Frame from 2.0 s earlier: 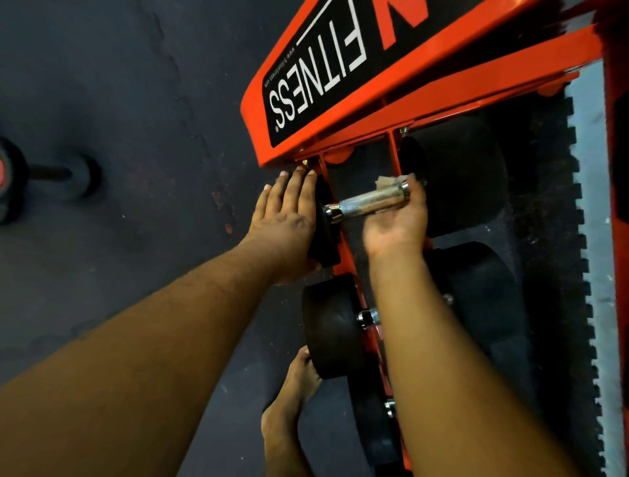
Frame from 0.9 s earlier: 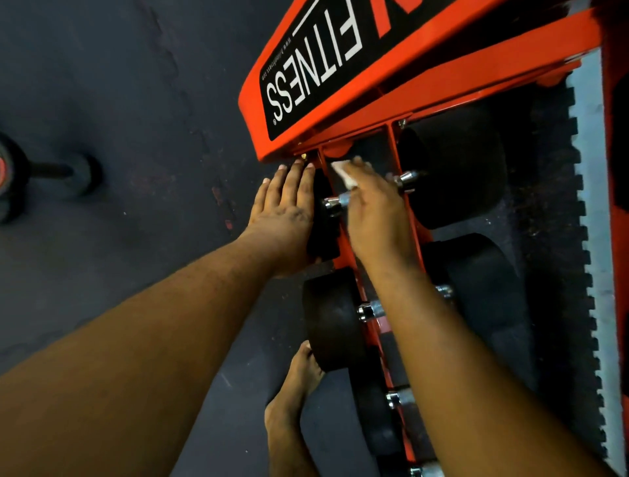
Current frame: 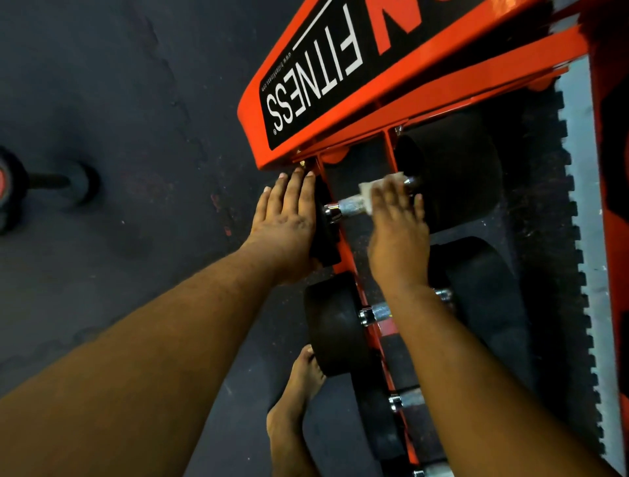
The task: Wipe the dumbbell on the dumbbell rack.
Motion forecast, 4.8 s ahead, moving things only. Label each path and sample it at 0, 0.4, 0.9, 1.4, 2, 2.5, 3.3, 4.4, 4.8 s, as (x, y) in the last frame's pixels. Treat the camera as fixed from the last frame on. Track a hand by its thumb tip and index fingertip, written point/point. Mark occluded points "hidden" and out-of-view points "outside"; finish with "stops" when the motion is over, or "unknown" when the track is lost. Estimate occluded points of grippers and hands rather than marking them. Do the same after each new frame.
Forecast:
white wet wipe: (374, 190) (339, 198) (369, 198) (386, 185) (377, 188) (356, 248) hidden hidden hidden
left hand: (326, 261)/(305, 170) (329, 260)/(306, 169) (327, 261)/(305, 168) (325, 260)/(305, 168) (328, 260)/(306, 168) (319, 274)/(314, 201) (367, 369)/(334, 284) (368, 375)/(335, 283) (368, 374)/(337, 283)
right hand: (381, 226)/(376, 181) (349, 231)/(333, 193) (362, 197)/(362, 187) (397, 179)/(386, 179) (388, 207)/(385, 174) (370, 269)/(353, 238) (372, 326)/(367, 297) (375, 312)/(363, 299) (373, 322)/(360, 290)

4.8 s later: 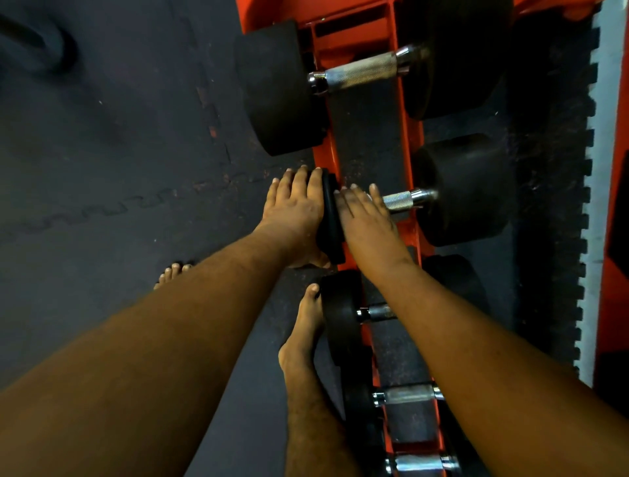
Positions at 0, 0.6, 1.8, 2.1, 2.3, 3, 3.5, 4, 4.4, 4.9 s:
white wet wipe: hidden (387, 210) (355, 234) (355, 177) (346, 204) (389, 203) (359, 229) (338, 192) (390, 238) (394, 197)
right hand: (349, 224)/(340, 188) (399, 194)/(396, 193) (354, 221)/(346, 220) (366, 200)/(361, 164) (355, 240)/(342, 203) (388, 187)/(388, 184) (349, 217)/(336, 224) (346, 218)/(338, 186) (393, 245)/(398, 228) (376, 189)/(374, 192)

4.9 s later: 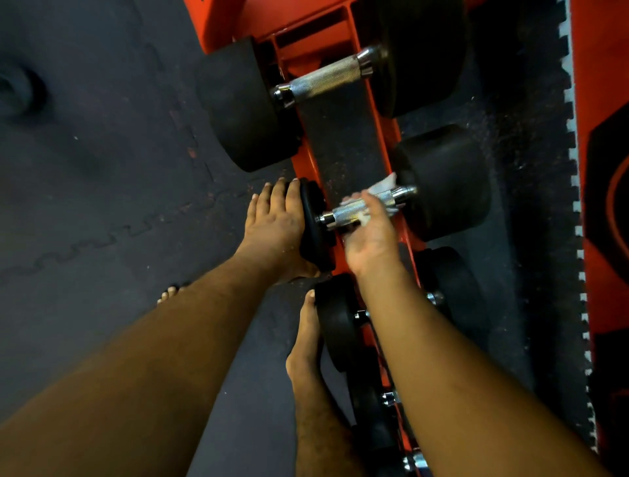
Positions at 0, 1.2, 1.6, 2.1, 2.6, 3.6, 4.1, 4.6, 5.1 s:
white wet wipe: (375, 198) (327, 200) (358, 264) outside hidden hidden hidden hidden hidden
left hand: (325, 271)/(291, 175) (323, 271)/(291, 175) (335, 283)/(291, 219) outside unknown
right hand: (357, 192)/(355, 195) (357, 220)/(342, 182) (357, 280)/(352, 263) outside unknown

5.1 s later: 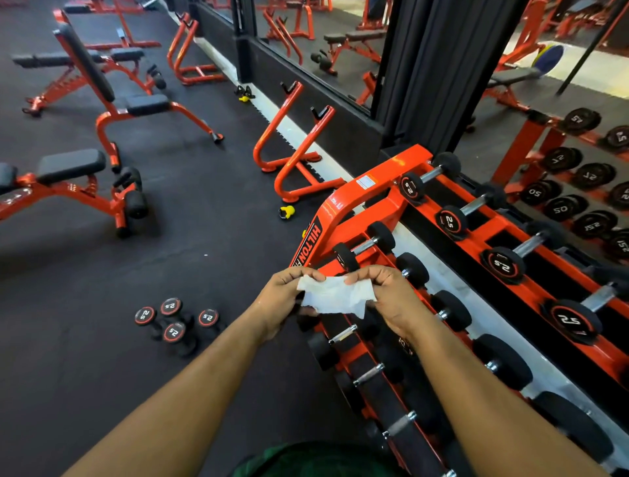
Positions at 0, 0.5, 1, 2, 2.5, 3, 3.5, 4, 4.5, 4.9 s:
white wet wipe: (336, 295) (335, 291) (331, 278) (372, 346) (360, 367) (365, 366) (369, 366) (373, 366) (362, 383) (371, 370)
left hand: (309, 284)/(322, 283) (316, 283)/(323, 275) (330, 283)/(331, 274) (366, 350)/(361, 337) (359, 392)/(343, 367) (361, 400)/(342, 365) stops
right hand: (354, 292)/(346, 284) (380, 266)/(363, 260) (336, 276)/(332, 268) (375, 348)/(370, 340) (367, 372)/(360, 365) (359, 385)/(357, 381) (357, 380)/(361, 378) (371, 388)/(370, 372) (370, 394)/(356, 385) (373, 364)/(371, 363)

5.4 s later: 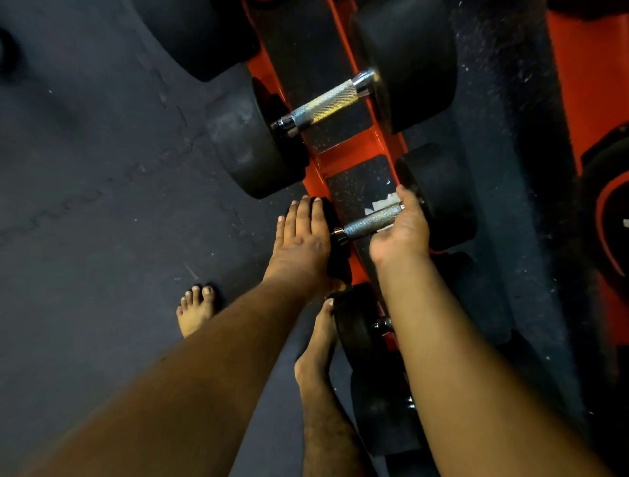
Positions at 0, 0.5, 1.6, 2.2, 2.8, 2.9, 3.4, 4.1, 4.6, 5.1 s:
white wet wipe: (384, 207) (353, 239) (353, 211) (371, 222) (365, 243) (353, 253) (371, 211) (382, 204) (392, 208) (359, 244)
right hand: (389, 186)/(388, 195) (350, 212)/(346, 218) (342, 240)/(328, 210) (372, 225)/(370, 215) (363, 232)/(357, 232) (350, 247)/(341, 242) (368, 247)/(355, 210) (362, 233)/(354, 214) (391, 250)/(384, 205) (364, 274)/(343, 248)

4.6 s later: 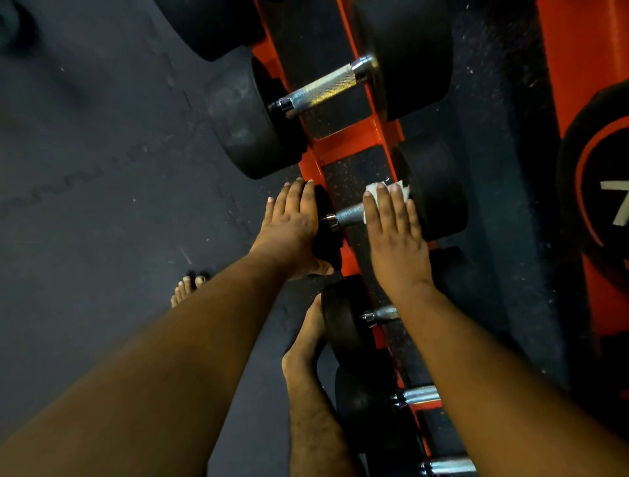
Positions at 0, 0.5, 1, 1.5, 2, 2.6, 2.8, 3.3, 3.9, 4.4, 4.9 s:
white wet wipe: (385, 195) (350, 230) (377, 195) (344, 216) (346, 199) (389, 300) (384, 305) (392, 302) (401, 298) (412, 297) (416, 331)
left hand: (331, 271)/(307, 177) (331, 271)/(306, 177) (332, 270)/(307, 177) (332, 269)/(307, 177) (332, 271)/(304, 176) (374, 372)/(351, 291) (374, 367)/(349, 287) (373, 370)/(345, 288) stops
right hand: (382, 237)/(377, 191) (354, 260)/(334, 233) (380, 184)/(379, 185) (338, 210)/(333, 219) (337, 223)/(323, 197) (370, 339)/(365, 294) (380, 351)/(371, 315) (377, 324)/(377, 310) (382, 335)/(392, 305) (403, 327)/(394, 292) (416, 340)/(419, 326)

